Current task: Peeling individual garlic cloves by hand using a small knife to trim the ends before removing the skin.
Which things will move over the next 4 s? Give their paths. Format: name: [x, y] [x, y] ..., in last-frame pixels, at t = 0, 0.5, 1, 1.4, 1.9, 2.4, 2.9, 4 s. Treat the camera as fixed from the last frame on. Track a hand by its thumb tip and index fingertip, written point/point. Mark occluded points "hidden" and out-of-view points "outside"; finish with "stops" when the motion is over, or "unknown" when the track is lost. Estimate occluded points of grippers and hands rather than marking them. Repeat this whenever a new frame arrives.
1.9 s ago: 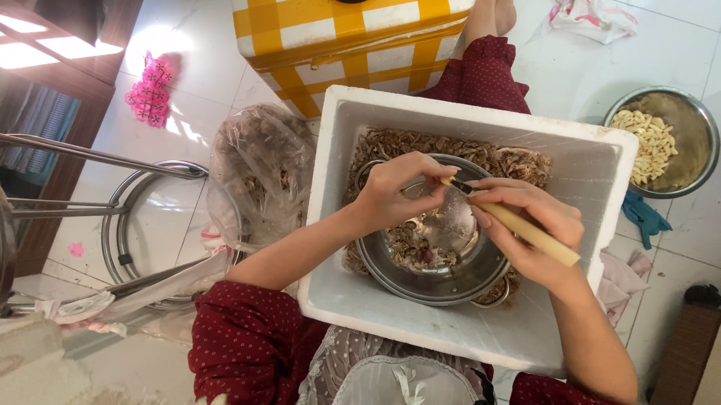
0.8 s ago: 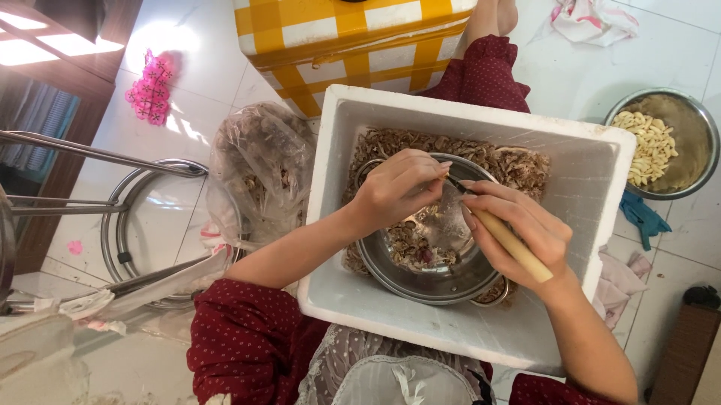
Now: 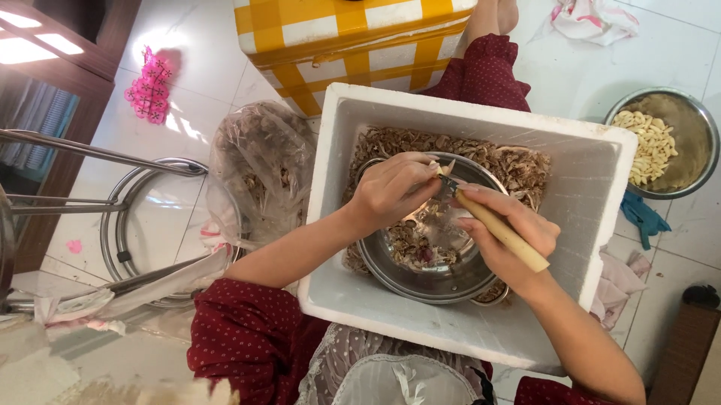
small knife with wooden handle: [493, 223] [486, 237] [498, 240] [506, 236] [495, 239] [508, 232] [497, 237] [492, 241]
left hand: [445, 172]/[437, 174] [442, 168]/[450, 168] [448, 178]/[464, 182] [455, 185]/[467, 168] [449, 181]/[447, 180] [450, 176]/[445, 178] [446, 181]/[448, 182] [449, 185]/[452, 181]
right hand: [466, 212]/[473, 195] [452, 230]/[467, 203] [464, 231]/[479, 214] [473, 217]/[485, 207] [461, 221]/[476, 210] [474, 212]/[488, 202] [462, 225]/[467, 209] [464, 225]/[467, 215]

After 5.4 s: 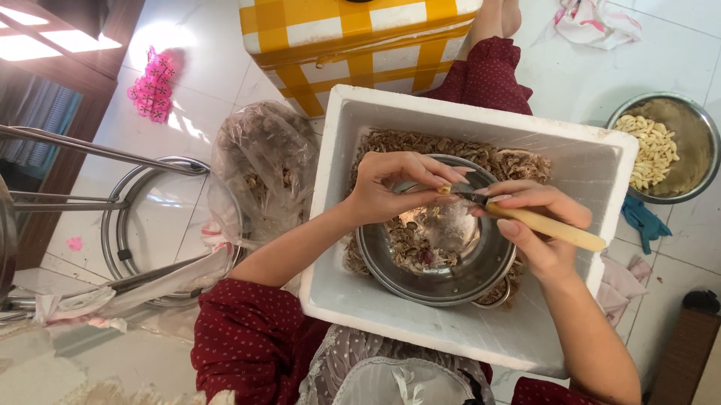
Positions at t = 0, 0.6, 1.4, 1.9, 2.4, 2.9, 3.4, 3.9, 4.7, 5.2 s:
small knife with wooden handle: [530, 219] [528, 203] [487, 177] outside [608, 175] [516, 172] [522, 186] [539, 168] [519, 168] [510, 159]
garlic clove: [444, 189] [458, 164] hidden hidden hidden hidden hidden hidden hidden hidden
left hand: [451, 199]/[450, 187] [461, 175]/[465, 158] [467, 171]/[475, 132] [480, 164]/[476, 159] [491, 168]/[480, 169] [475, 187]/[483, 172] [471, 191]/[469, 195] [435, 156]/[429, 159] [417, 149]/[415, 146] [425, 235]/[431, 235]
right hand: [503, 217]/[504, 203] [531, 210]/[497, 178] [470, 160]/[469, 159] [687, 122]/[696, 119] unknown

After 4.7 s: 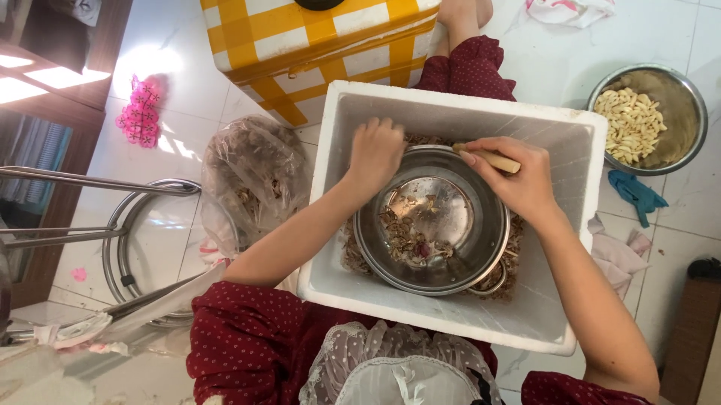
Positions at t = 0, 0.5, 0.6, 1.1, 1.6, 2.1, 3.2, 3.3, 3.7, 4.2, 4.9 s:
small knife with wooden handle: [487, 156] [477, 149] [474, 152] [472, 157] [467, 157] [468, 157] [472, 149] [468, 131] [476, 127] [452, 152] [445, 169]
left hand: [395, 148]/[392, 146] [415, 232]/[421, 232] [417, 232]/[421, 231] [409, 225]/[409, 221] [405, 220]/[407, 220] [422, 218]/[426, 215] [437, 190]/[443, 183] [439, 177]/[448, 167] [432, 162]/[434, 154] [407, 165]/[408, 158] [422, 169]/[432, 139]
right hand: [467, 152]/[467, 145] [474, 150]/[467, 145] [472, 152]/[464, 147] [467, 157]/[461, 153] [463, 158]/[455, 154] [465, 156]/[455, 148] [477, 152]/[465, 132] [488, 146]/[474, 122] [477, 141]/[478, 127] [433, 151]/[434, 143] [438, 159]/[433, 153]

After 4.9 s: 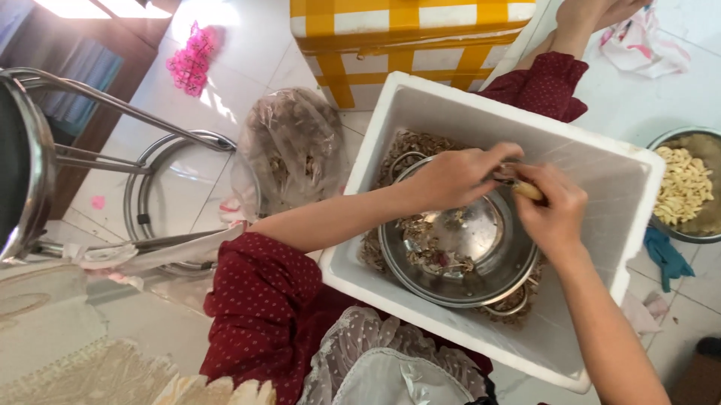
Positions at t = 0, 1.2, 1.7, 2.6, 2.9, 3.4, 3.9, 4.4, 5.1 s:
small knife with wooden handle: [522, 187] [536, 183] [540, 164] [538, 177] [522, 180] [514, 178] [506, 177] [533, 171] [563, 164]
garlic clove: hidden hidden [505, 145] [504, 154] [505, 156] [502, 159] [495, 160] hidden hidden
left hand: [496, 181]/[517, 152] [510, 185]/[533, 152] [504, 160]/[520, 140] [506, 162]/[522, 151] [506, 163]/[521, 154] [507, 161]/[516, 159] [506, 166]/[508, 166] [504, 166]/[507, 160] [447, 205]/[456, 211]
right hand: [516, 175]/[513, 168] [512, 177]/[526, 172] [543, 171]/[540, 147] [524, 177]/[528, 146] [523, 179]/[516, 152] [516, 184]/[509, 158] [510, 182]/[502, 162] [513, 183]/[509, 159] [571, 177]/[561, 154]

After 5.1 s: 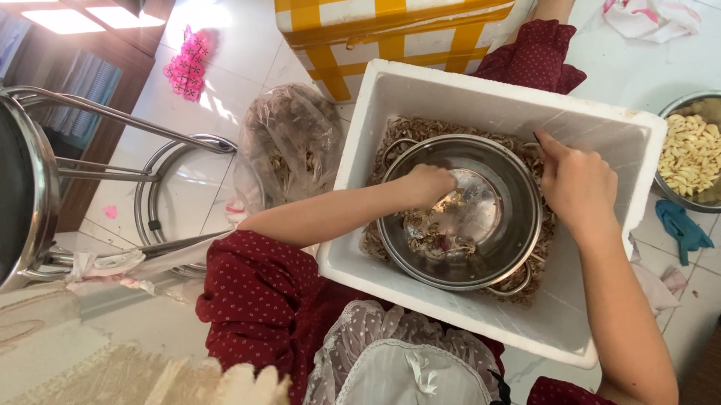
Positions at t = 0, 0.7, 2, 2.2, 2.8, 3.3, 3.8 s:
small knife with wooden handle: [539, 141] [516, 149] [538, 163] [536, 164] [498, 167] [489, 169] hidden
garlic clove: hidden hidden [502, 163] [502, 164] [484, 144] stops
left hand: [427, 188]/[437, 194] [437, 198]/[441, 203] [501, 165]/[516, 150] [500, 168]/[512, 157] [484, 151]/[485, 135] [482, 155]/[484, 146] [484, 159]/[479, 148]
right hand: [547, 153]/[537, 131] [520, 162]/[516, 136] [504, 158]/[505, 163] [508, 157]/[506, 164] [499, 167]/[488, 144] [493, 172]/[483, 150] [489, 174]/[486, 154]

